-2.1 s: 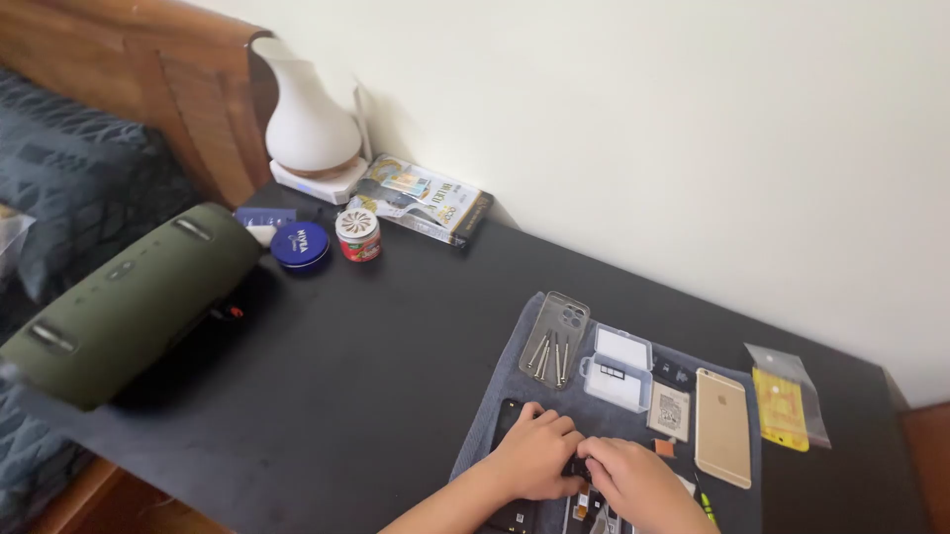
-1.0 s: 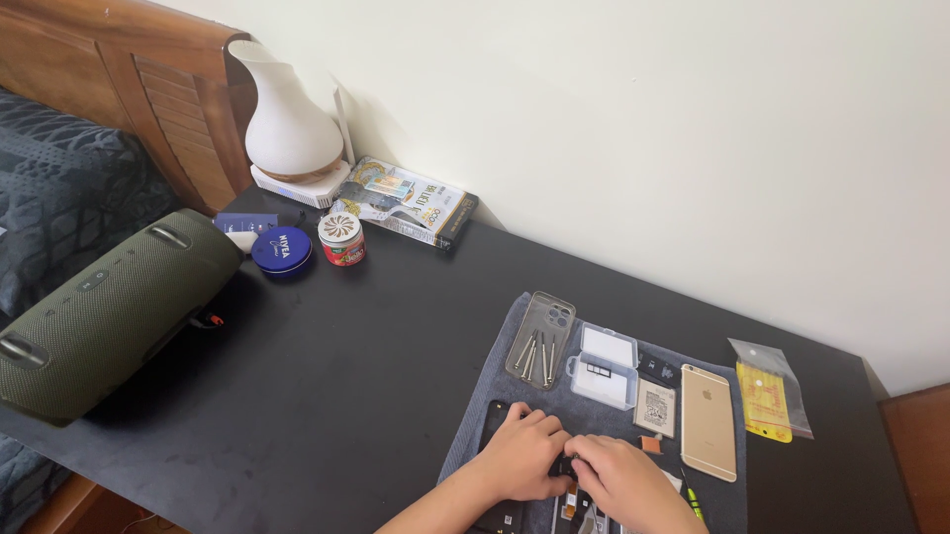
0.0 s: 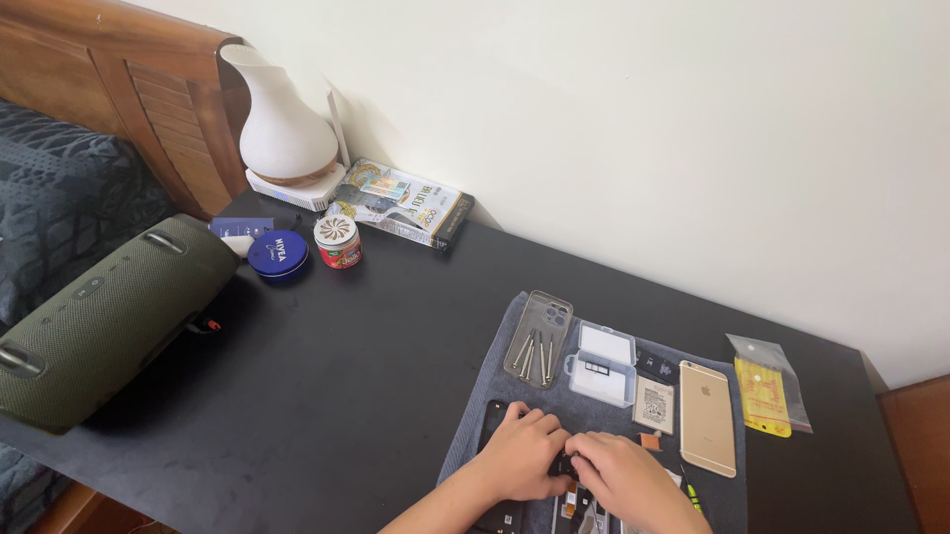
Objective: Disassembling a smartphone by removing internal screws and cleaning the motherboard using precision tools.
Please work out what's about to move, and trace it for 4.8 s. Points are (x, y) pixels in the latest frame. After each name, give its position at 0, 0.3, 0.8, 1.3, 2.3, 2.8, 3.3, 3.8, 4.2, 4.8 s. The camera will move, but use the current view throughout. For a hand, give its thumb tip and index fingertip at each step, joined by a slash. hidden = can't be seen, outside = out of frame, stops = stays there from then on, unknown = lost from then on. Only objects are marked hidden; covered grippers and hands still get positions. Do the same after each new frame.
black plastic motherboard cover: (564, 464) (564, 464) (564, 464) (594, 464) (605, 462) (606, 460) (603, 460) (602, 459) stops
left hand: (566, 481)/(558, 450) (567, 481)/(562, 445) (564, 480)/(563, 446) (572, 476)/(576, 441) (558, 443)/(571, 432) (577, 464)/(569, 457) (573, 463)/(567, 458) (576, 471)/(576, 462) (574, 467)/(576, 466) (561, 467)/(557, 468)
right hand: (576, 461)/(573, 464) (596, 450)/(587, 446) (610, 438)/(616, 441) (599, 477)/(596, 431) (603, 486)/(615, 446) (598, 486)/(612, 447) (596, 486)/(609, 446) (594, 481)/(606, 445) (592, 481)/(607, 446) (588, 483)/(603, 454)

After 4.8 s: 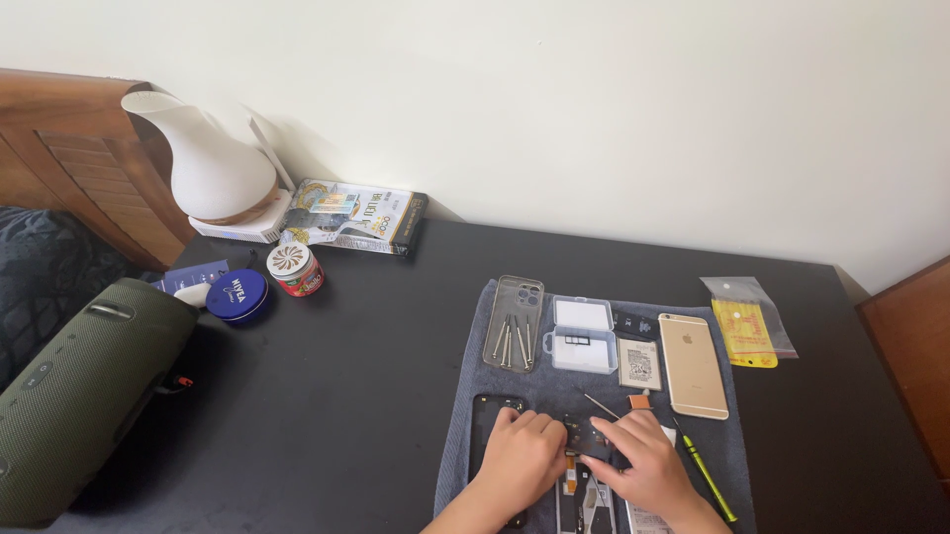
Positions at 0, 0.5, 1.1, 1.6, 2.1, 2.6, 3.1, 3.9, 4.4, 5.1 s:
left hand: (554, 445)/(550, 448) (553, 448)/(545, 451) (553, 448)/(547, 455) (550, 452)/(544, 455) (531, 431)/(529, 429) (541, 390)/(537, 387) (556, 339)/(564, 344) (576, 404)/(575, 409) (572, 408)/(573, 410) (567, 364)/(568, 365)

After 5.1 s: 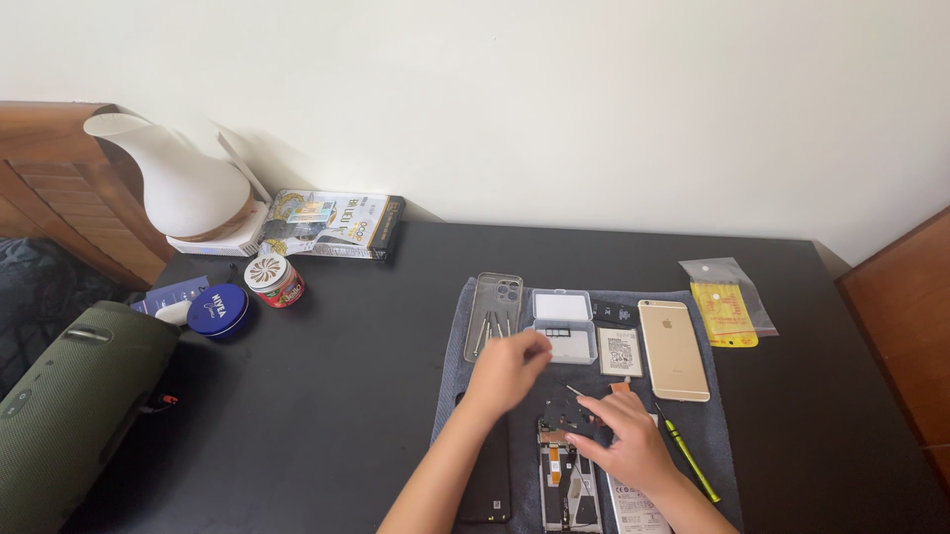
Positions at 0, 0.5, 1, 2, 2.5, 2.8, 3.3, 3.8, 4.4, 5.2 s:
black plastic motherboard cover: (570, 415) (572, 414) (571, 414) (571, 422) (568, 421) (566, 418) (563, 416) (561, 415) (549, 418) (544, 400)
left hand: (546, 354)/(547, 355) (547, 334)/(559, 335) (554, 337)/(562, 336) (561, 416)/(567, 400) (560, 419)/(566, 401) (563, 422)/(569, 403) (558, 424)/(566, 405) (555, 426)/(564, 406) (540, 407)/(550, 394) (526, 397)/(536, 383)
right hand: (570, 436)/(578, 402) (570, 434)/(578, 401) (570, 434)/(577, 400) (567, 446)/(573, 405) (581, 423)/(577, 414) (580, 423)/(577, 420) (576, 426)/(578, 431) (573, 431)/(576, 430) (602, 383)/(598, 388) (577, 373)/(574, 368)

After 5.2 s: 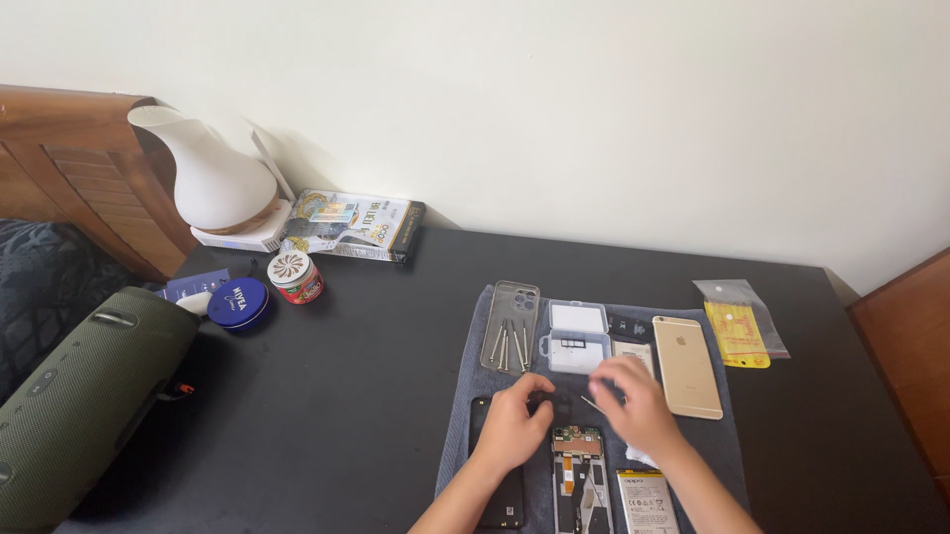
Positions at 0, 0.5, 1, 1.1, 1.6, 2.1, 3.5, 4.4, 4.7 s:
black plastic motherboard cover: (563, 409) (583, 420) (592, 414) (592, 412) (589, 350) (583, 355) stops
white cleaning wipe: (640, 454) (640, 454) (640, 454) (640, 454) (640, 454) (640, 454) (640, 454) (660, 456) (653, 452)
left hand: (543, 406)/(553, 392) (558, 414)/(563, 399) (545, 402)/(548, 392) (546, 398)/(548, 391) (539, 394)/(542, 391) (534, 395)/(542, 393) (555, 441)/(562, 410) (535, 433)/(547, 421) (536, 433)/(546, 421)
right hand: (593, 385)/(590, 380) (575, 434)/(579, 402) (580, 427)/(584, 394) (583, 424)/(586, 394) (603, 366)/(602, 341) (600, 366)/(596, 340) outside/(615, 473) (645, 461)/(644, 455) (643, 461)/(639, 453)

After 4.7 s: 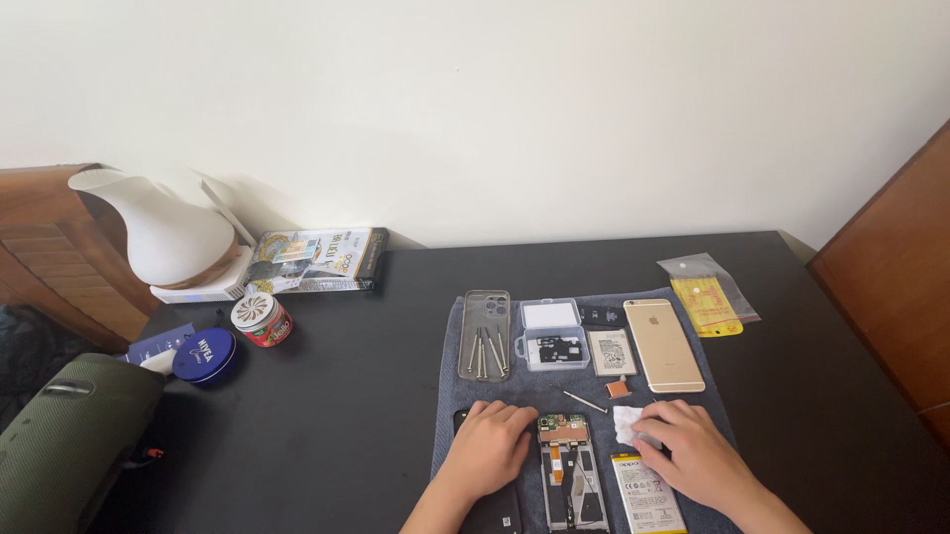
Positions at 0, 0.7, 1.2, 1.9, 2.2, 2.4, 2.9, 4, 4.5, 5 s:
white cleaning wipe: (629, 424) (629, 425) (578, 448) (581, 440) (629, 401) (643, 423) (650, 415) stops
left hand: (523, 434)/(532, 420) (553, 447)/(551, 443) (543, 452)/(563, 430) (548, 453)/(555, 441) (549, 458)/(555, 437) (548, 454)/(559, 437) (550, 455)/(562, 435) (557, 452)/(556, 438) stops
right hand: (636, 446)/(632, 438) (636, 445)/(634, 438) (587, 443)/(573, 436) (581, 447)/(577, 418) (631, 407)/(628, 395) (652, 427)/(636, 402) (590, 451)/(588, 440) (578, 453)/(576, 449) stops

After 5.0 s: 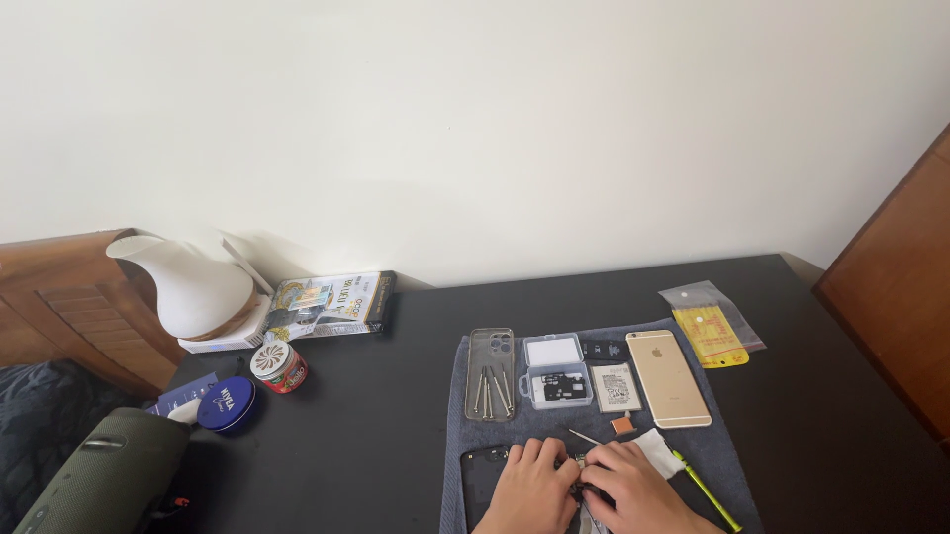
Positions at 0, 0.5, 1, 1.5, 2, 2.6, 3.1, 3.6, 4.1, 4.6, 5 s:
left hand: (568, 494)/(565, 477) (569, 488)/(568, 480) (567, 486)/(566, 478) (564, 491)/(563, 475) (568, 493)/(562, 478) (568, 493)/(562, 480) (563, 502)/(565, 483) (559, 496)/(565, 488) (546, 479)/(553, 472) (569, 509)/(587, 473) (576, 508)/(584, 480)

